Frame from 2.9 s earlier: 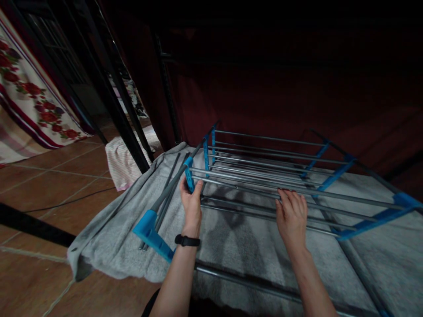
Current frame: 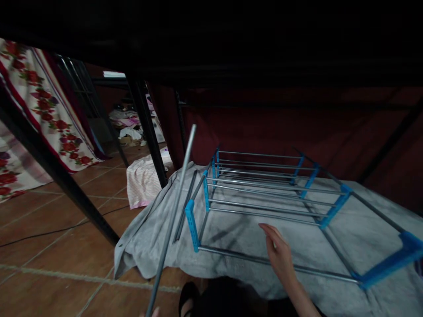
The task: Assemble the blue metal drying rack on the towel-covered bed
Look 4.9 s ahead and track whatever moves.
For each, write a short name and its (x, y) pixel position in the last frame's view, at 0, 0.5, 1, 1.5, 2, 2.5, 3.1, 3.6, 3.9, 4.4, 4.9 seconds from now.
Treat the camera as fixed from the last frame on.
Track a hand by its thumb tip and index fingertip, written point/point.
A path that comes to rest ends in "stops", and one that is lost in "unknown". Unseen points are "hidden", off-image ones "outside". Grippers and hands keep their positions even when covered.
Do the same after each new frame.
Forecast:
thick gray metal tube: hidden (260, 278) (275, 277) (272, 256) (265, 238) (263, 233) (261, 225) (277, 226) (276, 229) (278, 232) (279, 233)
right hand: (267, 238)/(259, 226) (312, 257)/(304, 245) (348, 261)/(336, 257) (357, 248)/(350, 249) (358, 240)/(353, 245) (357, 238)/(351, 241) (355, 243)/(343, 245) (304, 235)/(292, 227) (245, 220)/(234, 217) (199, 224)/(197, 224) (196, 224)/(196, 223)

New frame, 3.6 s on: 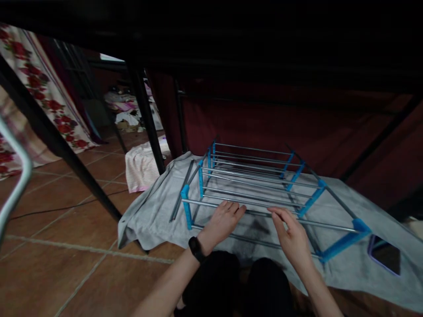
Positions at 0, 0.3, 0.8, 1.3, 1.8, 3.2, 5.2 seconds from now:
blue and gray drying rack frame: (256, 189) (256, 189) (256, 189) (256, 189) (249, 187) (249, 187) (249, 183)
left hand: (237, 216)/(246, 209) (238, 216)/(242, 213) (243, 226)/(251, 213) (175, 195)/(179, 197) (187, 187)/(191, 194) (187, 184)/(195, 190) (291, 221)/(294, 215)
right hand: (274, 216)/(267, 211) (229, 203)/(220, 201) (192, 206)/(190, 206) (189, 205)/(189, 205) (193, 203)/(188, 198) (199, 206)/(189, 195) unknown

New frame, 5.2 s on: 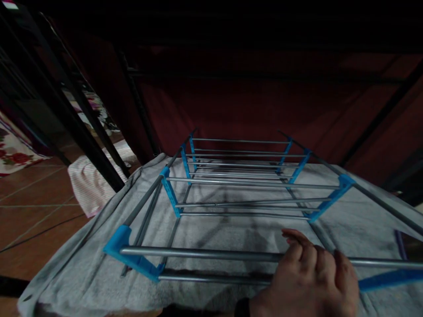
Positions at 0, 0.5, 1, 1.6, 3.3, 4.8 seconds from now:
thick gray metal tube: (264, 257) (259, 247) (256, 249) (266, 244) (276, 256) (257, 259)
left hand: (335, 272)/(335, 256) (350, 284)/(353, 255) (341, 278)/(354, 257) (358, 260)/(370, 246) (207, 251)/(217, 233) (189, 256)/(169, 256)

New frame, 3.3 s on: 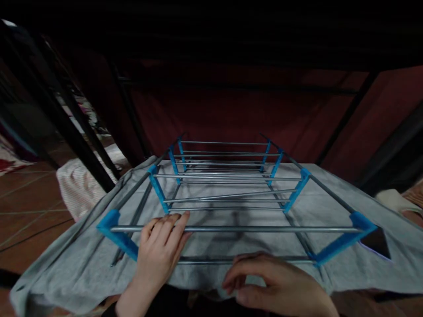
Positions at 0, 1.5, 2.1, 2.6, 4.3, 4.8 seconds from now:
thick gray metal tube: (235, 229) (235, 237) (237, 236) (231, 258) stops
left hand: (183, 231)/(190, 215) (167, 234)/(150, 236) (166, 232)/(156, 227) (168, 271)/(181, 257) (166, 198)/(164, 194) (164, 196)/(163, 189)

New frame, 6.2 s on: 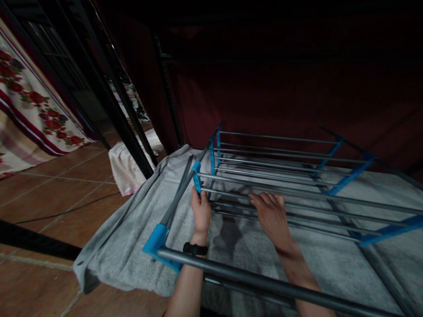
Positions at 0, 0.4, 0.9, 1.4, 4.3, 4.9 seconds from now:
blue and gray drying rack frame: (270, 194) (273, 191) (268, 190) (271, 193) (286, 187) (294, 185)
thin gray metal rod: (281, 204) (284, 202) (275, 198) (284, 201) (284, 201) (259, 186)
left hand: (204, 191)/(204, 185) (205, 191)/(202, 184) (207, 191)/(203, 185) (198, 207)/(191, 206) unknown
right hand: (252, 203)/(248, 197) (251, 203)/(247, 195) (251, 200)/(246, 194) (246, 232)/(239, 229) outside/(416, 199) outside

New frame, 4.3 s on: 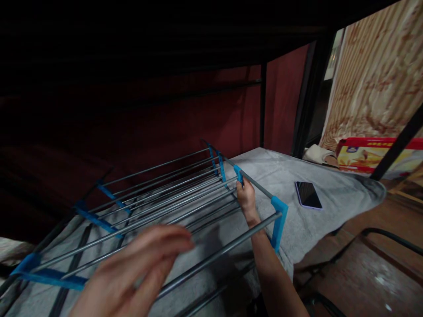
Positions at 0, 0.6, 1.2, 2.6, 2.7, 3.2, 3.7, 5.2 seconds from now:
thin gray metal rod: (169, 225) (167, 218) (169, 217) (169, 214) (170, 214) (169, 212) (170, 211) (172, 218)

